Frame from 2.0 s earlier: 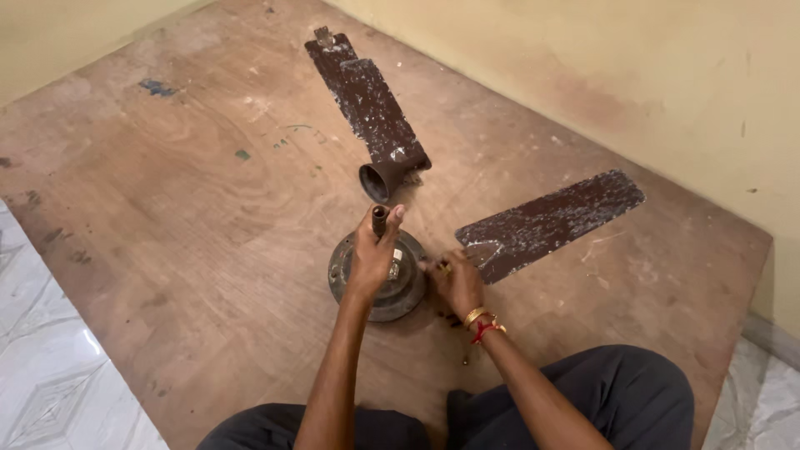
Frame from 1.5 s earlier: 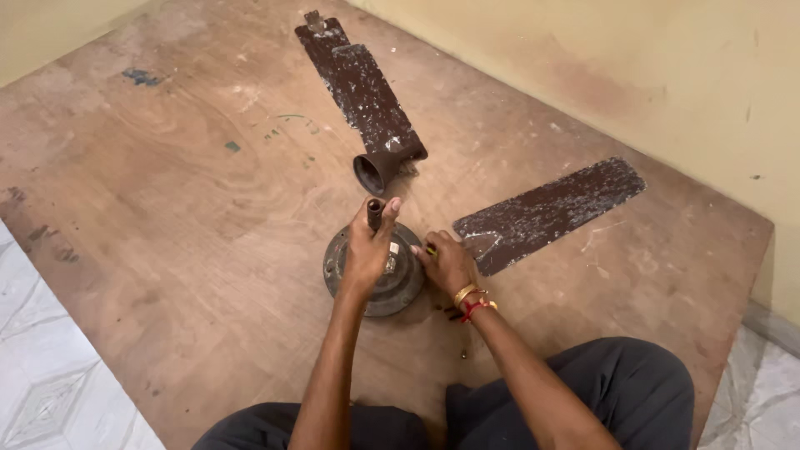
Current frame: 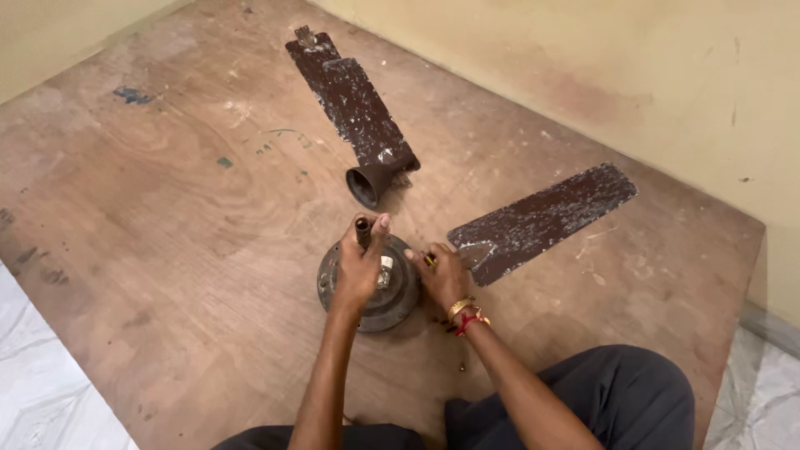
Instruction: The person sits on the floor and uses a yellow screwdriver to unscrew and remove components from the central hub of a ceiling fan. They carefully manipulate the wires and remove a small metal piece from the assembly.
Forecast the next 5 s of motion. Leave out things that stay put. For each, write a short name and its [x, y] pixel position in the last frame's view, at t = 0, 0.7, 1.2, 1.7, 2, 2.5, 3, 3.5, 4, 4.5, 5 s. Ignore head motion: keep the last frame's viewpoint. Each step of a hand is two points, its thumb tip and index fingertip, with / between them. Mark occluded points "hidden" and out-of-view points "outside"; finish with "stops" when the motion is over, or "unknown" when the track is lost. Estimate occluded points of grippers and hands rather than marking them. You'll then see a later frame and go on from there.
yellow screwdriver: [430, 260] [428, 264] [433, 275] [431, 275] [428, 279] [450, 299] [437, 272] [430, 274] [419, 267] stops
left hand: [384, 217]/[384, 232] [385, 216]/[381, 234] [383, 214]/[382, 231] [380, 215]/[382, 231] [386, 215]/[382, 233] [379, 215]/[378, 233] [379, 215]/[377, 235] [381, 217]/[380, 236] [381, 219]/[377, 236] [387, 224]/[381, 238] [383, 226]/[374, 246]
right hand: [409, 254]/[427, 259] [409, 259]/[419, 257] [416, 276]/[421, 272] [414, 274]/[422, 273] [409, 276]/[427, 279] [446, 285]/[442, 269] [441, 276]/[437, 269] [437, 274]/[427, 267] [428, 270]/[425, 266] [415, 268]/[418, 268] [428, 276]/[427, 273]

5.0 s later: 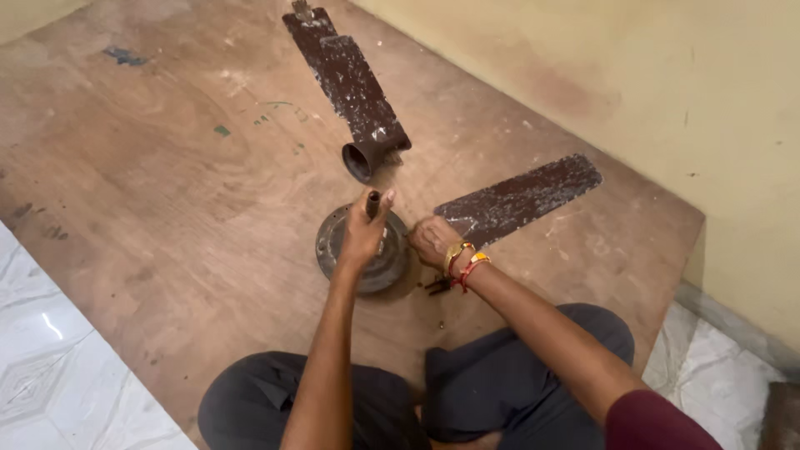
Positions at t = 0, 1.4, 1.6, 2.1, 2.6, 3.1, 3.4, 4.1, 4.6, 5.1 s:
yellow screwdriver: [414, 235] [417, 236] [420, 234] [419, 236] hidden hidden hidden [432, 243] [497, 266] [461, 267]
round ceiling fan motor hub with shaft: [362, 247] [363, 244] [366, 243] [366, 243] [361, 242] [362, 243] [363, 243] [368, 240] [378, 244] [384, 239]
left hand: [391, 195]/[381, 213] [380, 187]/[376, 203] [380, 188]/[375, 205] [382, 189]/[378, 204] [380, 190]/[380, 201] [383, 187]/[377, 207] [381, 189]/[380, 203] [388, 189]/[385, 202] [387, 186]/[369, 213] [368, 216]/[368, 204]
right hand: [421, 248]/[420, 245] [425, 238]/[417, 234] [434, 235]/[422, 231] [427, 233]/[423, 228] [414, 227]/[411, 223] [419, 232]/[422, 232] [420, 226]/[419, 222] [438, 243]/[438, 245] [480, 267]/[489, 272] [464, 275]/[454, 261]

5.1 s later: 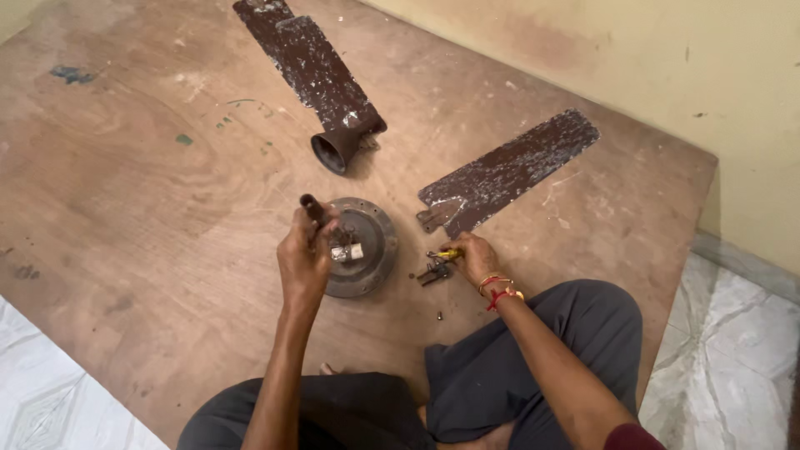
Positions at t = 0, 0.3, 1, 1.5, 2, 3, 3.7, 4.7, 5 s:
yellow screwdriver: [449, 254] [453, 248] [402, 228] [395, 235] [392, 236] [390, 235] [402, 236] stops
left hand: [328, 224]/[325, 211] [328, 223]/[331, 211] [328, 226]/[332, 209] [331, 226]/[332, 210] [335, 226]/[337, 210] [333, 193]/[352, 211] stops
right hand: [453, 262]/[441, 248] [443, 255]/[449, 247] [399, 236]/[400, 228] [408, 239]/[396, 233] [410, 239]/[396, 232] [387, 239]/[400, 235] [388, 243]/[394, 232] [388, 237]/[402, 238] [387, 239]/[396, 229]

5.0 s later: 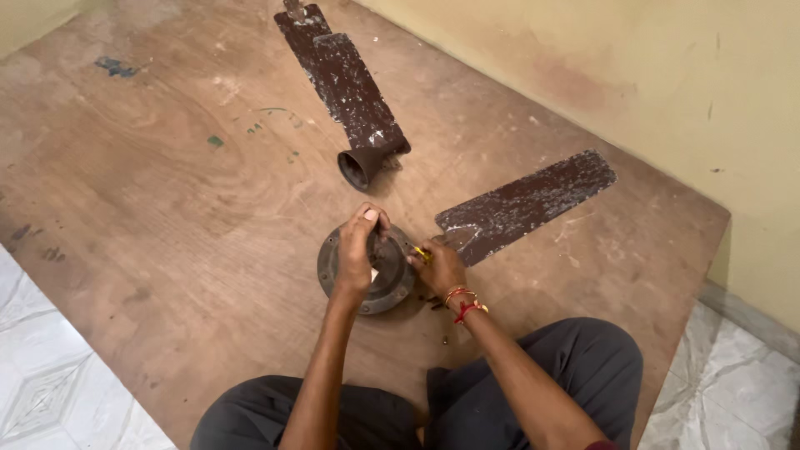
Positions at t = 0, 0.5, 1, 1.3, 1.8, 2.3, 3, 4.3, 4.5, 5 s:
yellow screwdriver: [421, 252] [423, 256] [461, 287] [443, 280] [429, 276] [442, 262] [414, 242] [422, 236] [416, 235] [415, 239]
right hand: [406, 257]/[416, 248] [407, 261]/[424, 260] [442, 280]/[451, 287] [436, 284]/[441, 283] [439, 286]/[439, 280] [429, 273]/[434, 274] [405, 247]/[406, 241] [411, 246]/[412, 242] stops

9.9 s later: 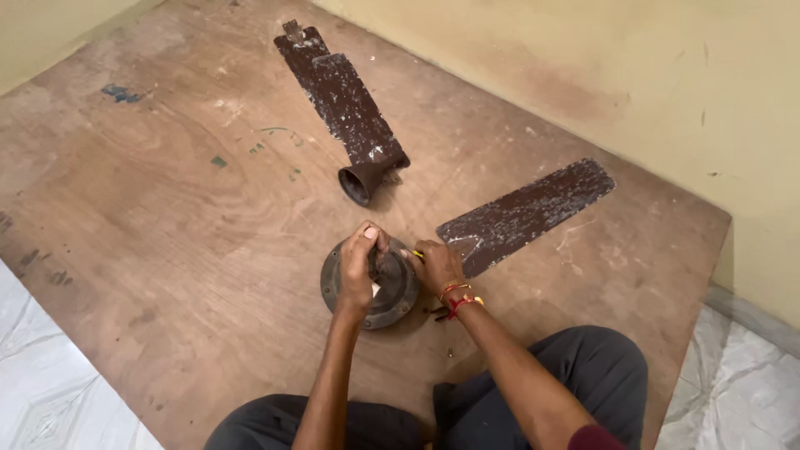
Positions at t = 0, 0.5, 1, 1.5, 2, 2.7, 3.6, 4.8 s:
yellow screwdriver: [418, 254] [413, 254] [416, 257] [414, 258] [447, 270] [424, 267] [420, 266] hidden
right hand: [402, 254]/[417, 258] [407, 257]/[415, 253] [406, 259]/[412, 253] [406, 258]/[412, 254] [443, 281]/[441, 276] [430, 267]/[428, 260] [429, 267]/[418, 261] [414, 260]/[419, 255]

